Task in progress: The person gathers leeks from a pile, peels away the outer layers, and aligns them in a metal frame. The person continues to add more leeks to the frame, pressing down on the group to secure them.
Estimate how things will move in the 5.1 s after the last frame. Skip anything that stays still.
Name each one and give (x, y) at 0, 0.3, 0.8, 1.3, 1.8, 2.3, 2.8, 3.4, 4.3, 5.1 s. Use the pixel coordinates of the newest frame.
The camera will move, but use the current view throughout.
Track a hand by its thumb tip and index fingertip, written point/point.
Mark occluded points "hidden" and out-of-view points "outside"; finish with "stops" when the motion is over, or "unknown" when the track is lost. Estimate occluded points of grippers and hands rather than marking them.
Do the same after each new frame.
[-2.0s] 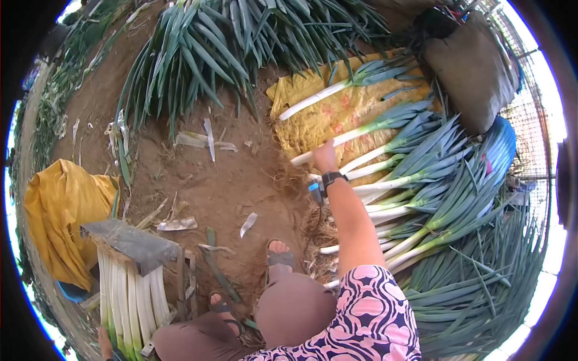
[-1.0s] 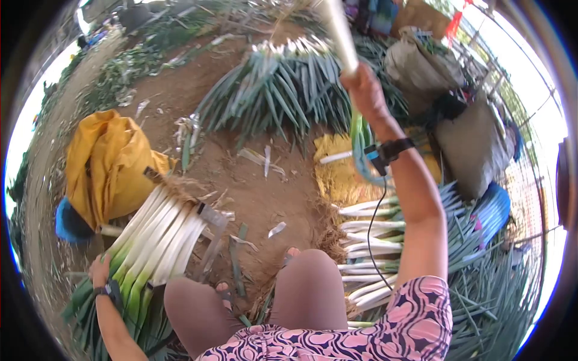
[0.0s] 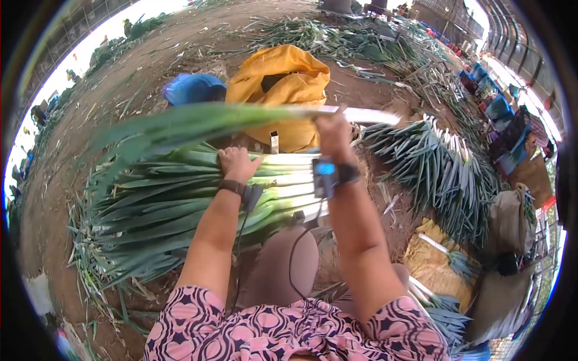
leek with a thick white stalk: (266, 114) (249, 148) (247, 147) (256, 148) (247, 146) (243, 147) (239, 150) (240, 151) (253, 154) (255, 165)
left hand: (261, 159)/(242, 153) (261, 158)/(240, 143) (262, 159)/(242, 144) (260, 160)/(243, 143) (259, 158)/(242, 141) (261, 164)/(244, 161) (261, 165)/(243, 159) (260, 164)/(242, 160) (255, 151)/(251, 147) (256, 152)/(254, 144)
right hand: (317, 120)/(329, 109) (308, 138)/(296, 138) (297, 138)/(286, 139) (293, 145)/(299, 146) (268, 144)/(264, 139) (264, 146)/(264, 144) (264, 150)/(264, 149) (268, 158)/(267, 150) (304, 162)/(308, 149) (301, 157)/(305, 146)

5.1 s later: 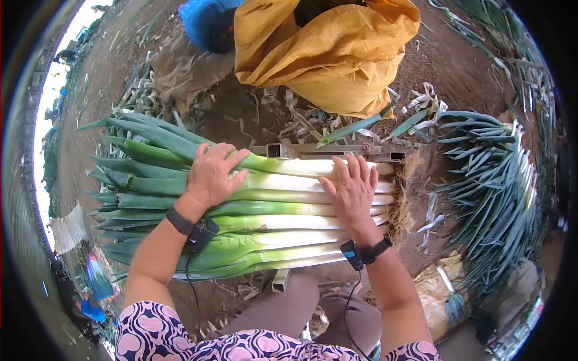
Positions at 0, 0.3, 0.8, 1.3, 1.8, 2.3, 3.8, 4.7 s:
leek with a thick white stalk: (256, 162) (256, 162) (256, 162) (256, 162) (258, 161) (266, 169) (257, 159) (257, 159)
left hand: (245, 173)/(245, 153) (244, 173)/(244, 150) (244, 173)/(246, 149) (244, 173)/(247, 150) (243, 170)/(245, 149) (243, 170)/(245, 150) (257, 172)/(249, 151) (279, 256)/(290, 231)
right hand: (323, 180)/(338, 159) (325, 181)/(336, 164) (324, 181)/(335, 168) (324, 182)/(334, 167) (308, 158)/(311, 158) (302, 162)/(303, 162) (355, 169)/(359, 169) (338, 206)/(345, 184)

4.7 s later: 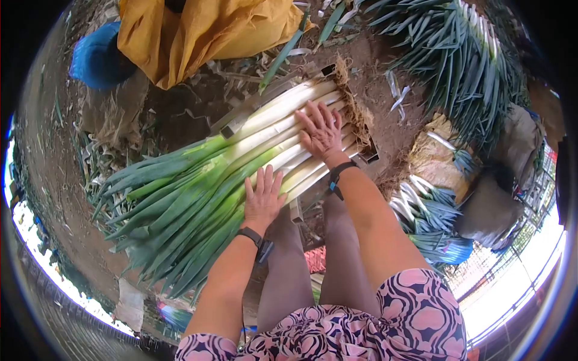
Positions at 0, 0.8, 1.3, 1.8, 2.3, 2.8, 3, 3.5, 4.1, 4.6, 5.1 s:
leek with a straight white stalk: (453, 150) (453, 150) (453, 150) (453, 150) (456, 153) (444, 166) (438, 168) (448, 177) (427, 233) (350, 312) (229, 215)
left hand: (284, 196)/(279, 174) (284, 194)/(280, 172) (274, 187)/(270, 172) (285, 201)/(277, 189) (283, 208)/(277, 199) (272, 204)/(267, 196) (277, 202)/(273, 196) (278, 198)/(272, 190) (414, 256)/(415, 244) (336, 346)/(353, 343) (210, 235)/(214, 210)
right hand: (302, 133)/(298, 114) (313, 152)/(312, 132) (406, 207)/(407, 195) (414, 198)/(411, 192) (425, 138)/(431, 132) (404, 169)/(406, 166) (414, 170)/(419, 172) (430, 179)/(427, 180) (393, 265)/(402, 258) (399, 262)/(407, 264) (317, 159)/(316, 153)

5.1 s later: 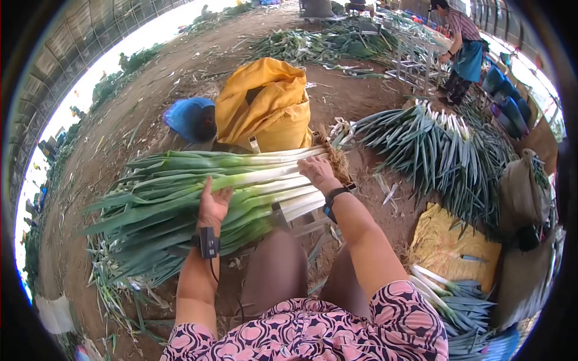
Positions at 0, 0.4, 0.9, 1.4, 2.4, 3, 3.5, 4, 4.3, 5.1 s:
leek with a straight white stalk: (226, 182) (242, 179) (251, 175) stops
leek with a curved white stalk: (449, 285) (449, 285) (449, 285) (449, 285) (449, 286) (453, 281) (438, 287) (437, 287) (436, 287) (437, 292)
left hand: (205, 178)/(217, 178) (237, 184)/(233, 178) (227, 179)/(228, 175) (223, 186)/(226, 169) (244, 175)/(243, 166) (249, 181)/(254, 169) (245, 175)/(254, 168) (251, 179)/(254, 171) (251, 176)/(254, 166) (249, 194)/(242, 171)
right hand: (302, 173)/(302, 166) (315, 172)/(311, 162) (426, 271)/(426, 272) (405, 276)/(411, 272) (425, 270)/(432, 277) (442, 271)/(438, 271) (429, 279)/(422, 282) (422, 281)/(416, 283) (422, 282)/(417, 283) (420, 289)/(419, 286)

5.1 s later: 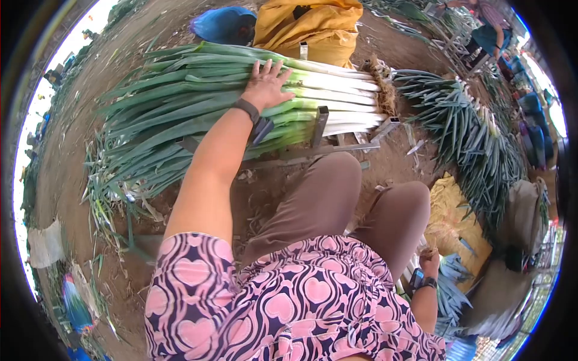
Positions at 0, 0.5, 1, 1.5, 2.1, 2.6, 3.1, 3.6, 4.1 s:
leek with a curved white stalk: (435, 262) (457, 249) (449, 213) (522, 148) outside (288, 41) (282, 57) (282, 55) (281, 67)
left hand: (292, 94)/(289, 69) (389, 166)/(402, 154) (452, 169)/(446, 167) (469, 125)/(460, 91) outside (257, 42)/(265, 38) (252, 55)/(268, 49) (255, 51)/(269, 47) (269, 58)/(254, 54)
right hand: (426, 250)/(426, 247) (450, 225)/(444, 226) (444, 203)/(455, 195) (533, 135)/(531, 134) (457, 2)/outside (317, 59)/(310, 64) (344, 75)/(343, 68) (342, 75)/(345, 67) (344, 78)/(344, 77)

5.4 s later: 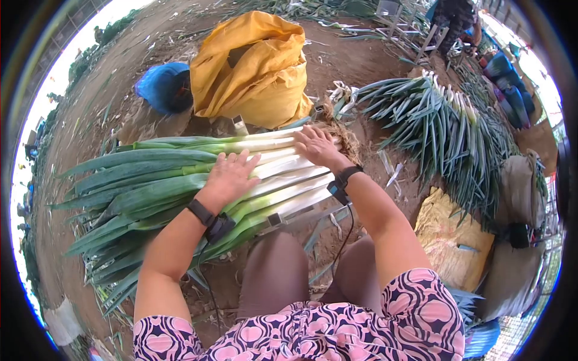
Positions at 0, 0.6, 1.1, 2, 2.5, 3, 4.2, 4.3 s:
leek with a curved white stalk: (230, 148) (230, 148) (230, 148) (230, 148) (235, 157) (224, 168) (486, 300) (486, 300)
leek with a bent white stalk: hidden hidden (443, 302) (443, 302) (447, 306) (441, 307) (462, 316) (473, 317)
left hand: (257, 179)/(257, 155) (253, 177)/(250, 157) (246, 171)/(248, 148) (227, 164)/(228, 155) (256, 178)/(254, 165) (242, 168)/(239, 163) (448, 263)/(449, 256) (437, 262)/(440, 249)
right hand: (296, 144)/(295, 132) (407, 171)/(399, 162) (425, 298)/(427, 297) (413, 290)/(414, 289) (437, 292)/(443, 288) (428, 286)/(433, 280) (448, 294)/(458, 288) (473, 283)/(483, 277)

